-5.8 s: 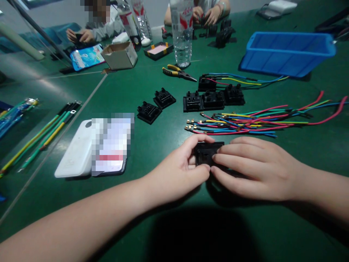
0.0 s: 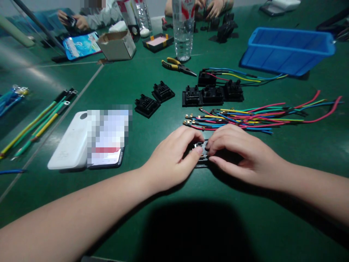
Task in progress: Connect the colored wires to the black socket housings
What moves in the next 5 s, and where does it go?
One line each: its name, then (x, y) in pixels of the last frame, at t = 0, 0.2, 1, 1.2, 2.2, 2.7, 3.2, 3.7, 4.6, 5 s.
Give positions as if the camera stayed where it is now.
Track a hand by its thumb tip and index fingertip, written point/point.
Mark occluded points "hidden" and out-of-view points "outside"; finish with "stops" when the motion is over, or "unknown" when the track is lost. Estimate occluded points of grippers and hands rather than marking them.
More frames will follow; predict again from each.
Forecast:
left hand: (202, 148)/(204, 144) (201, 152)/(204, 141) (196, 154)/(203, 143) (198, 153)/(204, 143) (205, 152)/(206, 144) (202, 152)/(204, 145) (207, 153)/(205, 145) (208, 152)/(205, 143) (198, 156)/(209, 153) (200, 171)/(209, 172)
right hand: (211, 160)/(210, 159) (212, 160)/(209, 160) (216, 162)/(203, 163) (214, 161)/(203, 161) (213, 161)/(214, 163) (226, 154)/(216, 155) (230, 150)/(227, 159) (214, 163)/(209, 156) (219, 156)/(213, 155) (219, 157)/(216, 160)

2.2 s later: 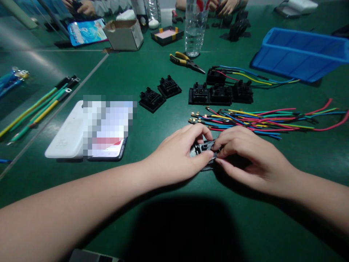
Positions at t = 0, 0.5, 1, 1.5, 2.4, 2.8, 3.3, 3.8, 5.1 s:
black socket housing: (207, 154) (210, 154) (211, 155) (209, 156) (212, 153) (214, 151) (213, 152) stops
blue wire with brass terminal: (213, 160) (217, 160) (220, 160) (216, 161) (218, 156) (221, 159) (220, 159) hidden hidden
left hand: (211, 153)/(212, 144) (208, 152)/(209, 145) (213, 154)/(211, 145) (215, 153)/(211, 144) (204, 156)/(216, 154) (206, 172)/(215, 173) (206, 166)/(212, 164) (204, 164)/(213, 166) (205, 163)/(208, 165)
right hand: (219, 163)/(221, 165) (233, 156)/(224, 156) (238, 153)/(235, 161) (220, 165)/(215, 156) (225, 158)/(220, 157) (225, 159)/(223, 161) (223, 161)/(222, 162) (222, 161)/(220, 161) (223, 159)/(219, 163)

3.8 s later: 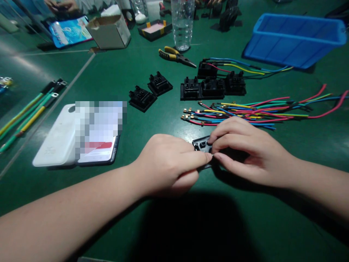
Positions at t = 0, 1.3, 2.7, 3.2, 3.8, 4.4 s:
left hand: (196, 162)/(207, 162) (198, 160)/(202, 161) (205, 161)/(206, 158) (207, 162)/(208, 156) (205, 160)/(208, 154) (204, 160)/(206, 156)

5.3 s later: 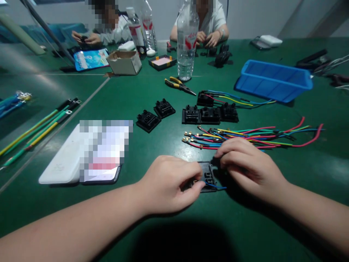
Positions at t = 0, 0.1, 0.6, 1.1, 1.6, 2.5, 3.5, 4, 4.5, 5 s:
black socket housing: (205, 177) (203, 176) (203, 177) (203, 177) (204, 177) (205, 176) (200, 170) stops
blue wire with brass terminal: (215, 187) (215, 187) (216, 187) (217, 189) (217, 188) (215, 188) (209, 181) (208, 177) stops
blue wire with black-sleeved terminal: hidden hidden hidden (221, 152) (222, 152) (216, 162) (221, 161) (218, 167) (216, 168) (215, 169)
left hand: (201, 184)/(197, 185) (201, 184)/(195, 186) (199, 182)/(195, 185) (200, 184)/(195, 187) (198, 185)/(194, 188) (198, 183)/(195, 185) (196, 176)/(191, 179) stops
right hand: (227, 162)/(222, 171) (227, 156)/(219, 159) (221, 154)/(212, 147) (219, 154)/(214, 152) (223, 156)/(218, 156) (223, 166)/(215, 169) (225, 165)/(220, 165) (224, 171)/(218, 171) (222, 171)/(216, 171) (222, 173)/(215, 173)

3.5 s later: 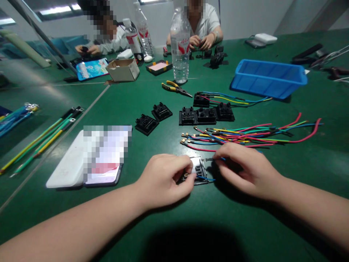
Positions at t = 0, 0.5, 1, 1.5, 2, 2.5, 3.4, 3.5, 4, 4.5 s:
blue wire with black-sleeved terminal: (215, 159) (213, 166) (211, 167) (210, 168) (211, 170) stops
right hand: (220, 164)/(214, 164) (219, 169)/(214, 170) (218, 170)/(211, 170) (217, 171)/(210, 171) (217, 174)/(212, 175) (217, 175)/(209, 175) stops

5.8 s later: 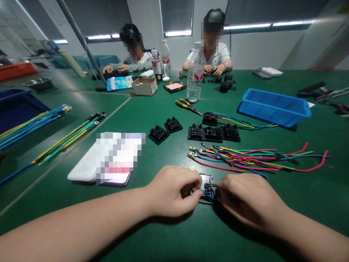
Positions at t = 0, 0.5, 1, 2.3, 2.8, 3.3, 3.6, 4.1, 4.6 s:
blue wire with black-sleeved terminal: (216, 186) (217, 190) (217, 192) (217, 191) (218, 192) stops
left hand: (199, 193)/(197, 194) (196, 187)/(199, 187) (199, 192)/(200, 192) (199, 191)/(200, 193) (200, 191)/(204, 187) (204, 194)/(206, 190) (205, 195)/(207, 191) (205, 197)/(207, 191) (207, 199)/(206, 193)
right hand: (222, 192)/(220, 198) (223, 196)/(222, 204) (223, 197)/(225, 206) (219, 195)/(219, 196) (219, 195)/(226, 203) (220, 196)/(227, 203) (223, 197)/(228, 205) (222, 196)/(232, 210) (222, 199)/(231, 210)

